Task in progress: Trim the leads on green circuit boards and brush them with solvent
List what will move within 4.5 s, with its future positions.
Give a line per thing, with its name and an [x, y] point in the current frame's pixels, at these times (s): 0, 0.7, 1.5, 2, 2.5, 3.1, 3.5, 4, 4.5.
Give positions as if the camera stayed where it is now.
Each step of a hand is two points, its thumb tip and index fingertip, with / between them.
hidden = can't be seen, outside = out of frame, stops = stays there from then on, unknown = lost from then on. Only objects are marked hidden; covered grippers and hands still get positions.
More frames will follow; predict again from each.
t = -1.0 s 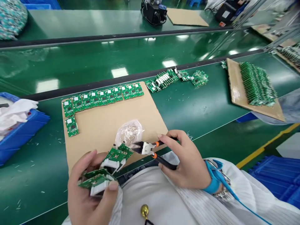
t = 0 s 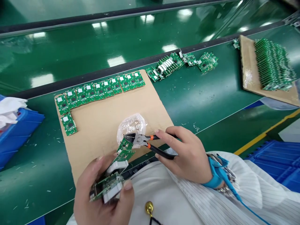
black and orange side cutters: [150, 142] [153, 143] [151, 147] [191, 105] [190, 116] hidden hidden hidden hidden
green circuit boards with white displays: [114, 173] [136, 171] [128, 159] [109, 169] [107, 184] [49, 197] [50, 200] [63, 199] [65, 196]
small green circuit board: hidden hidden hidden hidden [130, 180] [79, 123] stops
small green circuit board: hidden hidden hidden hidden hidden hidden hidden [82, 153] [93, 118]
left hand: [124, 174]/[104, 154] [141, 177]/[126, 153] [132, 160]/[124, 141] [107, 171]/[97, 149] [95, 188]/[104, 152] [39, 200]/[49, 174] [42, 202]/[54, 172] [66, 191]/[67, 164] [68, 191]/[71, 164]
right hand: [161, 147]/[154, 131] [163, 148]/[157, 132] [166, 152]/[155, 136] [190, 115]/[197, 101] [131, 176]/[130, 176] [82, 115]/[85, 117] [74, 137]/[57, 137] [75, 144]/[79, 142] [93, 113]/[90, 112]

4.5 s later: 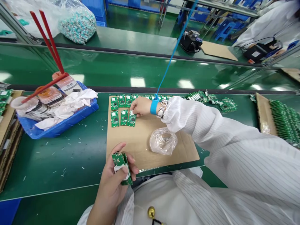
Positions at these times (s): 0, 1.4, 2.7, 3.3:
green circuit boards with white displays: [121, 167] [126, 164] [139, 164] [137, 163]
small green circuit board: hidden [143, 157] [141, 116] [141, 118]
left hand: [128, 162]/[123, 145] [143, 164]/[118, 137] [145, 167]/[135, 142] [145, 164]/[134, 142]
right hand: [134, 114]/[131, 113] [146, 155]/[147, 145] [144, 116]/[140, 108] [144, 123]/[135, 116]

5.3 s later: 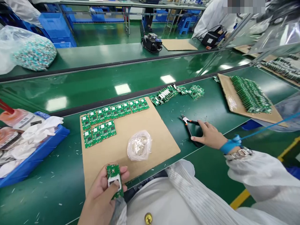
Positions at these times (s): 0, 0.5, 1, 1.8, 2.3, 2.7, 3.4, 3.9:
black and orange side cutters: [189, 125] [193, 121] [182, 152] [164, 164] [160, 161] [158, 159] [185, 143] [187, 121]
green circuit boards with white displays: [114, 179] [121, 175] [130, 169] [139, 178] [141, 172] [141, 168] [145, 177] [124, 151]
left hand: [122, 173]/[116, 165] [129, 171]/[126, 165] [138, 166]/[134, 159] [146, 173]/[145, 162] [147, 170]/[148, 167] [146, 164]/[147, 161] [149, 176]/[150, 167] [132, 149]/[126, 139]
right hand: [191, 132]/[198, 119] [197, 128]/[194, 125] [195, 185]/[172, 162] [172, 165]/[166, 146] [170, 159]/[163, 145] [166, 155]/[159, 141] [191, 156]/[179, 135] [186, 126]/[193, 119]

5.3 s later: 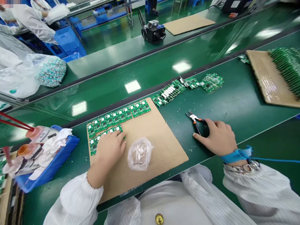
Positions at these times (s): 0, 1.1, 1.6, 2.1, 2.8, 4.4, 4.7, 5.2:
stack of green circuit boards: [168, 92] [162, 96] [157, 100] [161, 97] [167, 93] [163, 98] [164, 100] [169, 97]
right hand: [194, 131]/[204, 119] [163, 104]/[162, 89] [161, 107]/[150, 96] [165, 106]/[155, 92] [180, 100]/[172, 82] [201, 108]/[194, 98] [205, 115]/[200, 103] [205, 108]/[191, 94]

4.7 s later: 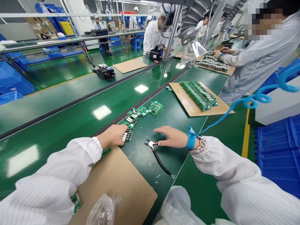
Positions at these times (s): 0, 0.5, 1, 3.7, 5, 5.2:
black and orange side cutters: [157, 151] [157, 151] [157, 151] outside outside outside
stack of green circuit boards: [126, 134] [121, 142] [102, 201] hidden outside outside
left hand: [126, 138]/[126, 133] [123, 142]/[128, 139] [118, 204]/[104, 195] unknown
right hand: [157, 144]/[152, 132] [144, 155]/[138, 135] [113, 221]/[103, 178] outside outside/[125, 224] outside

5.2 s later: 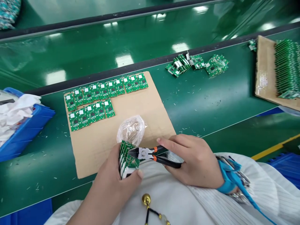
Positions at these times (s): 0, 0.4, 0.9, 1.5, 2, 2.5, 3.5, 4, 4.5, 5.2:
black and orange side cutters: [156, 154] [159, 146] [155, 153] [152, 149] [151, 150] [151, 150] [158, 148] [154, 148] [153, 147] [160, 144]
stack of green circuit boards: [128, 159] [127, 163] [127, 164] [129, 163] [130, 162] [131, 162] [132, 165] stops
left hand: [137, 163]/[131, 143] [135, 169]/[129, 143] [137, 170]/[126, 143] [137, 172]/[130, 143] [139, 171]/[131, 144] [138, 169]/[131, 145] [143, 176]/[133, 143] [142, 175]/[134, 144] [142, 173]/[130, 143] [141, 177]/[134, 144]
right hand: [165, 154]/[158, 140] [167, 153]/[159, 133] [165, 150]/[157, 135] [164, 145]/[154, 133] [165, 144]/[153, 135] [162, 148]/[154, 136] [169, 147]/[160, 133] [163, 146]/[157, 135] [160, 148]/[156, 134] [167, 146]/[162, 130]

